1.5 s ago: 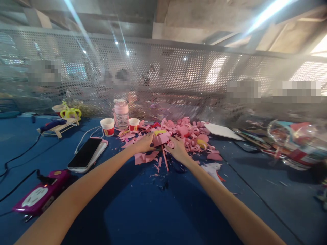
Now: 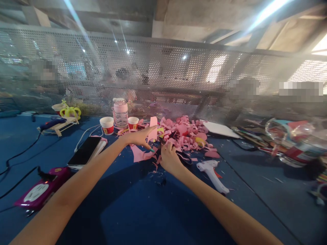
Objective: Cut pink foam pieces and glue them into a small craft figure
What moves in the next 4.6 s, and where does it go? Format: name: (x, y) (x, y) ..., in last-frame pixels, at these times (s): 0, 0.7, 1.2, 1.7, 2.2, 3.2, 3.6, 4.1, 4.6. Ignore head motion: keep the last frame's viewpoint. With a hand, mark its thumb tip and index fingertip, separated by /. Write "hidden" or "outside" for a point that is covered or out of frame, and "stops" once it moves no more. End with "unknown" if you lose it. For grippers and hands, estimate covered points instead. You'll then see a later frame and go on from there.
small red and white paper cup: (133, 124) (133, 124) (133, 124) (133, 124) (133, 124) (138, 118) (148, 114) (147, 141) (148, 161)
pink foam sheet with curved edge: (142, 154) (142, 154) (142, 154) (141, 153) (148, 162) (139, 172) stops
rectangular pink foam piece: (153, 128) (145, 127) hidden hidden hidden hidden hidden hidden hidden
pink pencil: hidden hidden hidden (159, 145) (155, 153) (153, 155) (152, 157) (157, 152) (176, 157)
left hand: (150, 149)/(158, 127) (143, 138)/(148, 125) (144, 144)/(150, 141) (147, 153)/(153, 152) (125, 124)/(128, 122) (140, 120)/(140, 121) (145, 110)/(144, 113) (142, 142)/(142, 144) (141, 161)/(142, 162)

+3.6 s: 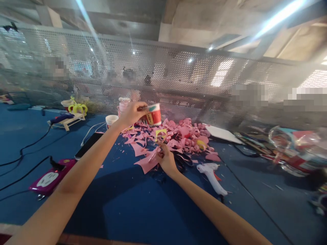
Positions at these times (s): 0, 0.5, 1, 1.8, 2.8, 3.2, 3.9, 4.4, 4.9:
small red and white paper cup: (154, 114) (151, 140) (151, 158) (147, 160) (146, 161) (146, 161) (145, 161) (146, 161) (148, 162)
pink pencil: (154, 155) (159, 151) (178, 157) (169, 158) (205, 159) (196, 172) (184, 190) (175, 204) (162, 197)
left hand: (151, 110)/(149, 113) (145, 140)/(145, 142) (144, 159)/(145, 159) (156, 151)/(161, 141) (154, 165)/(159, 153) (157, 165)/(158, 152) stops
right hand: (159, 155)/(157, 144) (161, 156)/(158, 146) (169, 147)/(168, 146) (156, 159)/(163, 146) (193, 141)/(183, 150) (189, 161)/(179, 169) unknown

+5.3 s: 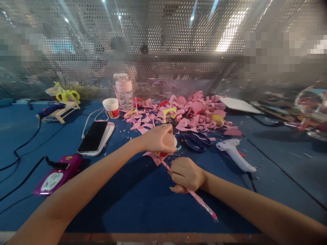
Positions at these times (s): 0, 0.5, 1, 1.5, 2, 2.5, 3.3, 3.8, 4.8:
pink pencil: (188, 189) (181, 187) (175, 194) (166, 195) (156, 187) (176, 194) (198, 164) (199, 156) (181, 144)
left hand: (175, 150)/(172, 137) (175, 151)/(176, 141) (175, 152)/(176, 141) (175, 151)/(175, 141) (174, 152)/(175, 142) (173, 151)/(176, 142) (172, 151)/(176, 143) (172, 150)/(177, 142) (172, 151)/(174, 132)
right hand: (171, 188)/(176, 182) (161, 170)/(169, 176) (159, 171)/(164, 179) (153, 170)/(157, 177) (149, 165)/(146, 162) (159, 171)/(163, 177) (180, 161)/(184, 169) (183, 153)/(188, 163) (180, 129)/(182, 142)

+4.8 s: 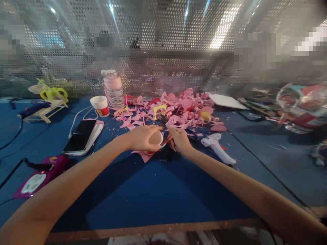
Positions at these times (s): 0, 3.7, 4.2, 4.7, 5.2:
small red and white paper cup: (153, 143) (145, 141) (146, 141) (140, 145) (123, 116)
pink pencil: (168, 140) hidden hidden hidden (173, 134)
left hand: (159, 147)/(163, 129) (163, 147)/(174, 132) (162, 147)/(174, 132) (156, 150)/(176, 121) (138, 121)/(134, 103)

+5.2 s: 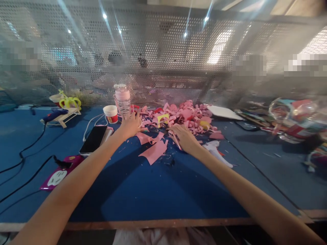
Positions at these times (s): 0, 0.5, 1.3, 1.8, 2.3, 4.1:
pink foam sheet with curved edge: (154, 152) (156, 153) (161, 115) (162, 107) (164, 102) (176, 112)
pink pencil: (175, 140) (168, 135) (167, 143) (167, 143) (167, 143) hidden
blue-handled scissors: hidden hidden (179, 141) (184, 139) hidden (188, 141)
left hand: (145, 128)/(141, 113) (151, 160)/(152, 139) (160, 128)/(157, 109) (160, 122)/(155, 100) (161, 123)/(154, 96) (169, 130)/(163, 102)
right hand: (172, 134)/(167, 130) (171, 131)/(164, 122) (180, 146)/(182, 137) (180, 139)/(177, 139) unknown

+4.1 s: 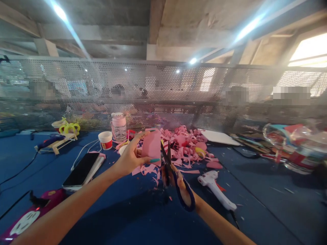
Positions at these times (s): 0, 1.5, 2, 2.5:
pink foam sheet with curved edge: (152, 146) (158, 153) stops
left hand: (155, 160)/(149, 131) (160, 169)/(155, 138) stops

